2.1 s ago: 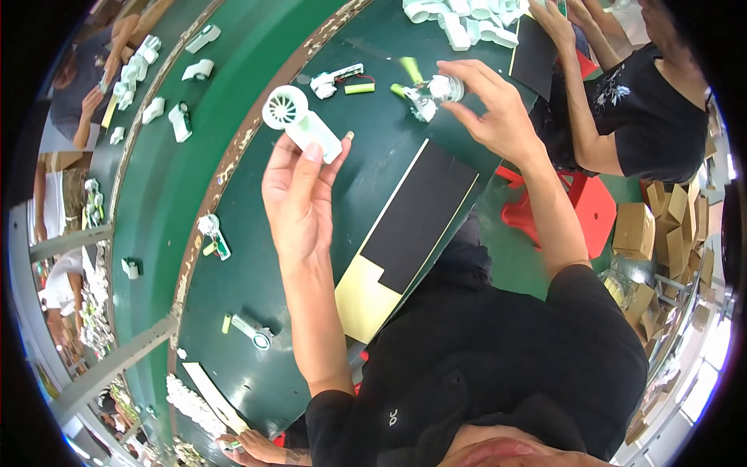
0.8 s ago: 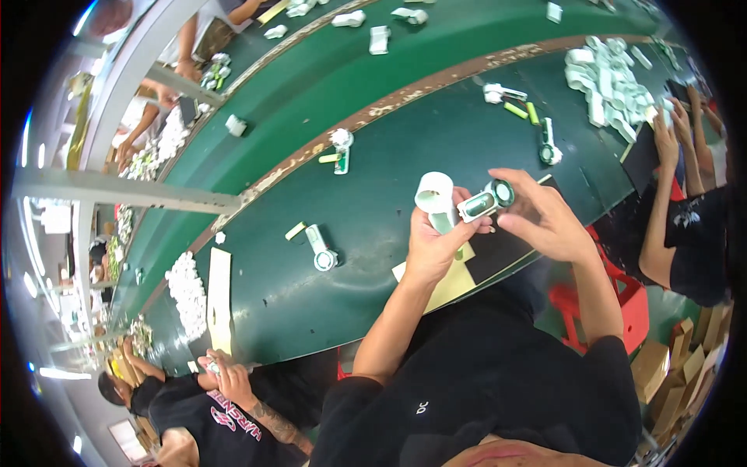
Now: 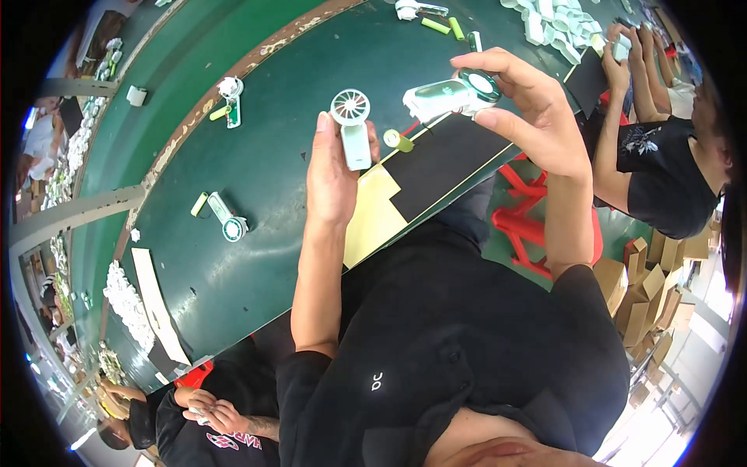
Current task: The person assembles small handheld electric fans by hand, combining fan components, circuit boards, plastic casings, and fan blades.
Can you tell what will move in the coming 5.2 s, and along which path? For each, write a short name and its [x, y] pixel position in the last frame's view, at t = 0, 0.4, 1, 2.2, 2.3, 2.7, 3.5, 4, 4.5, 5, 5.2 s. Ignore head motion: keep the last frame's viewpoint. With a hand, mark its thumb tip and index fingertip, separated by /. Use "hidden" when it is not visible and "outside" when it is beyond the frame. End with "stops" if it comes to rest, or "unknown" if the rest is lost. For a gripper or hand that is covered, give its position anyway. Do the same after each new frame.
pale mint fan casing with round grille: [354, 128] [369, 125] [368, 124] [374, 130] [372, 130] [381, 130] [340, 127] [381, 153] [387, 148] [387, 161] [381, 156]
green and white fan motor assembly with wired battery: [451, 96] [426, 88] [418, 106] [393, 89] [399, 86] [400, 89] [332, 87] [396, 116] [412, 123] [416, 144] [413, 150]
left hand: [318, 113]/[363, 110] [318, 120]/[376, 100] [372, 128]/[333, 82] [380, 129]/[369, 92] [378, 146]/[358, 89] [392, 157]/[343, 95] [347, 144]/[336, 97] [386, 175]/[375, 115] [387, 177]/[379, 120] [388, 183]/[381, 129] [381, 173]/[378, 128]
right hand: [477, 112]/[458, 68] [455, 114]/[441, 74] [450, 135]/[445, 87] [421, 108]/[413, 67] [425, 105]/[419, 65] [428, 105]/[422, 65] [435, 158]/[427, 140] [409, 137]/[392, 133] [406, 150]/[393, 140] [402, 154]/[401, 146] [407, 160]/[397, 149]

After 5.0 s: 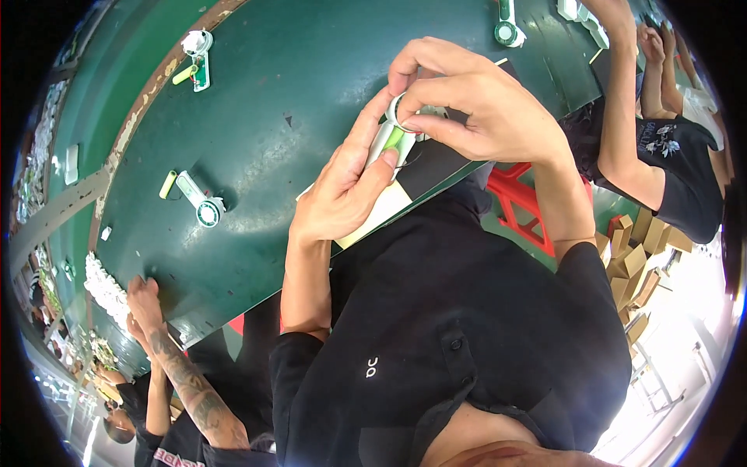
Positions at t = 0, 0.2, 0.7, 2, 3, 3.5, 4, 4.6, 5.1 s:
pale mint fan casing with round grille: [394, 131] [389, 125] [376, 117] [371, 122] [353, 94] [356, 93] [354, 96] [375, 91] [388, 100]
green and white fan motor assembly with wired battery: [432, 113] [429, 121] [412, 103] [399, 98] [389, 70] [383, 63] hidden hidden [424, 88]
small black foam pad: hidden hidden hidden [393, 158] hidden hidden hidden hidden [389, 124]
left hand: [396, 158]/[388, 91] [389, 148]/[384, 88] [375, 137]/[366, 80] [372, 148]/[335, 90] [385, 145]/[331, 83] [387, 128]/[320, 80] [371, 126]/[320, 77] [407, 124]/[342, 69] [391, 144]/[351, 68]
right hand: [417, 126]/[417, 117] [424, 136]/[414, 123] [398, 112]/[404, 100] [411, 158]/[415, 149] [387, 118]/[391, 118] [391, 114]/[387, 112] [377, 122]/[376, 120] [390, 120]/[401, 121] [410, 146]/[407, 115]

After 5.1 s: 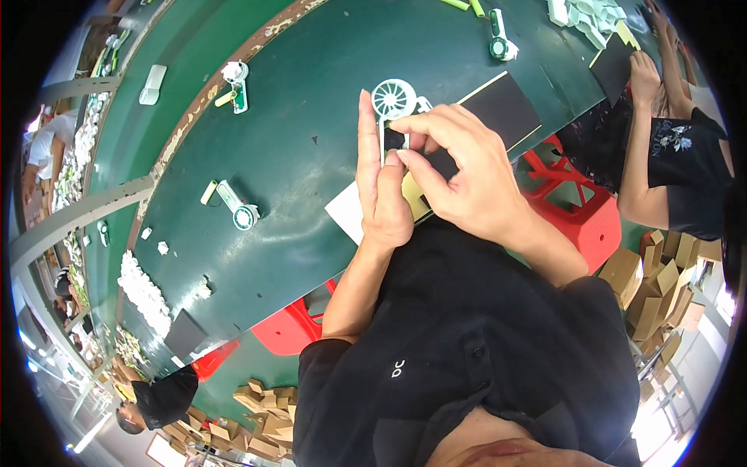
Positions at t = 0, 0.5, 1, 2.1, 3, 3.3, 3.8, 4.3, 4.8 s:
pale mint fan casing with round grille: [393, 119] [384, 114] [393, 125] [354, 122] [372, 129] [373, 129] [381, 126] [395, 129] [430, 139]
green and white fan motor assembly with wired battery: [423, 106] [413, 97] [428, 118] [402, 121] [409, 128] [405, 120] [410, 112] [418, 126] [451, 146]
small black foam pad: [393, 139] [388, 131] [391, 135] [359, 134] hidden hidden hidden hidden hidden
left hand: [397, 156]/[362, 94] [390, 141]/[358, 94] [386, 139]/[394, 122] [354, 138]/[357, 108] [388, 132]/[390, 113] [398, 133]/[387, 109] [409, 144]/[357, 95] [416, 159]/[375, 93] [441, 174]/[414, 131]
right hand: [410, 156]/[405, 130] [450, 139]/[493, 44] [415, 176]/[412, 75] [431, 104]/[410, 86] [417, 137]/[413, 95] [409, 117]/[408, 90] [411, 108]/[406, 82] [416, 109]/[410, 86] [448, 70]/[432, 100]

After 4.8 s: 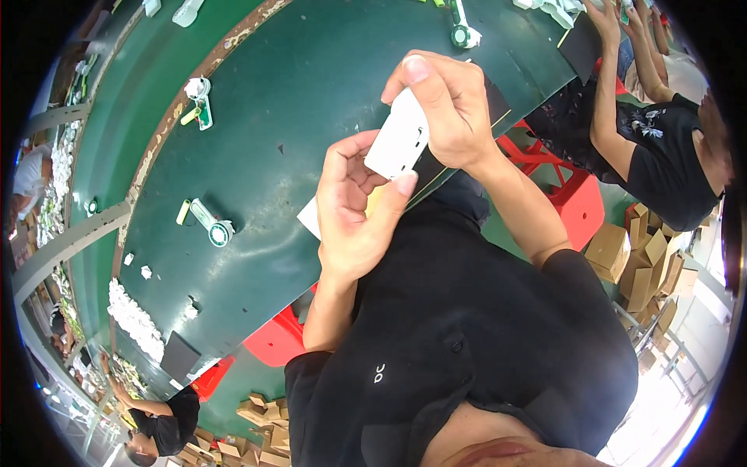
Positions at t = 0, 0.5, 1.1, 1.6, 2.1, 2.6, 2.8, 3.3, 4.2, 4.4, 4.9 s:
pale mint fan casing with round grille: [394, 138] [389, 146] [392, 153] [388, 148] [353, 145] [324, 152] [328, 142] [318, 136] [172, 17] [170, 22] [191, 6]
green and white fan motor assembly with wired battery: [417, 142] [408, 155] hidden hidden [331, 145] [305, 169] [316, 161] [319, 141] [175, 17] [170, 22] [193, 7]
left hand: [409, 172]/[378, 130] [417, 168]/[383, 120] [414, 170]/[379, 132] [406, 169]/[387, 132] [318, 175]/[378, 143] [320, 194]/[357, 143] [343, 181]/[354, 136] [342, 158]/[338, 138] [189, 18]/[173, 38] [180, 23]/[159, 41] [213, 92]/[188, 91]
right hand: [406, 64]/[393, 97] [402, 68]/[401, 95] [396, 65]/[397, 102] [372, 54]/[399, 102] [414, 29]/[382, 64] [407, 83]/[399, 113] [408, 85]/[401, 113] [406, 90]/[402, 116] [400, 127]/[409, 127] [394, 133]/[400, 130] [363, 125]/[373, 121]

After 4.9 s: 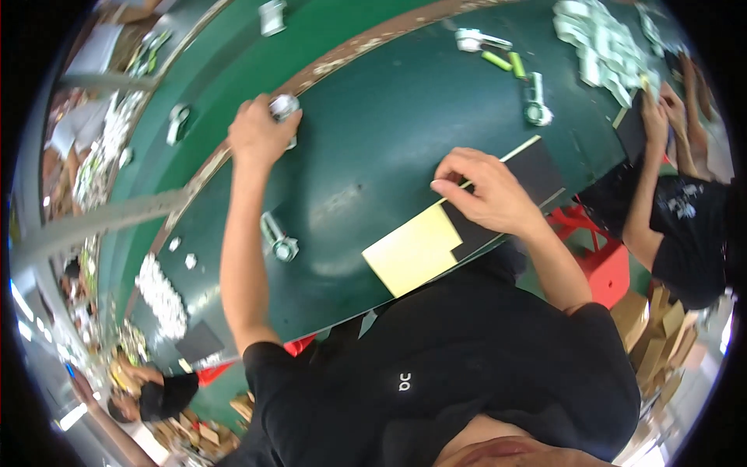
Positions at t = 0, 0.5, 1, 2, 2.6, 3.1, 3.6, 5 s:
green and white fan motor assembly with wired battery: [286, 117] [432, 134] [518, 152] [504, 155] [471, 186] [472, 181] [469, 174] [469, 173]
pale mint fan casing with round grille: hidden hidden hidden [424, 64] [426, 172] [435, 176] [429, 174] [416, 167]
left hand: [295, 112]/[269, 104] [385, 138]/[399, 101] [568, 72]/[561, 43] [425, 61]/[431, 53] [401, 168]/[431, 153] [416, 176]/[439, 141] [423, 179]/[438, 143] [421, 179]/[422, 139]
right hand: [439, 184]/[447, 181] [407, 110]/[401, 121] [504, 183]/[506, 152] [515, 167]/[516, 140] [501, 192]/[488, 146] [501, 189]/[488, 140] [497, 182]/[485, 136] [501, 183]/[490, 139]

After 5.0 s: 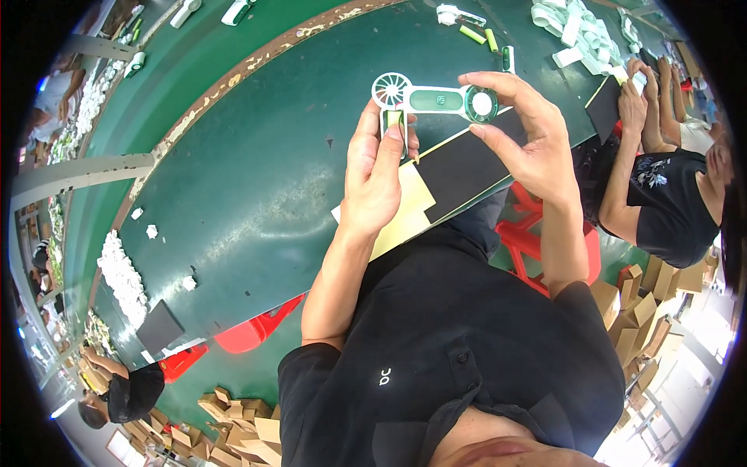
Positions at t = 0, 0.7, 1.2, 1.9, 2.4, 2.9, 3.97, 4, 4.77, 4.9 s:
green and white fan motor assembly with wired battery: [451, 102] [425, 101] [415, 120] [396, 143] [439, 148] [433, 140] hidden hidden hidden hidden
pale mint fan casing with round grille: [393, 113] [387, 133] [384, 150] [374, 162] [415, 156] [407, 152] [403, 136] [402, 136] [400, 127] [394, 130]
left hand: [398, 123]/[401, 88] [393, 149]/[399, 118] [389, 160]/[403, 144] [379, 171]/[387, 161] [421, 184]/[401, 150] [412, 165]/[398, 127] [422, 172]/[382, 125] [422, 173]/[382, 127] [398, 155]/[378, 111] [396, 154]/[380, 110]
right hand: [479, 127]/[469, 80] [458, 117]/[442, 75] [433, 129]/[421, 94] [446, 225]/[422, 210] [462, 208]/[466, 205] [451, 178]/[453, 172] [424, 155]/[425, 155] [422, 155]/[425, 155] [407, 150]/[406, 143] [406, 152]/[403, 149]

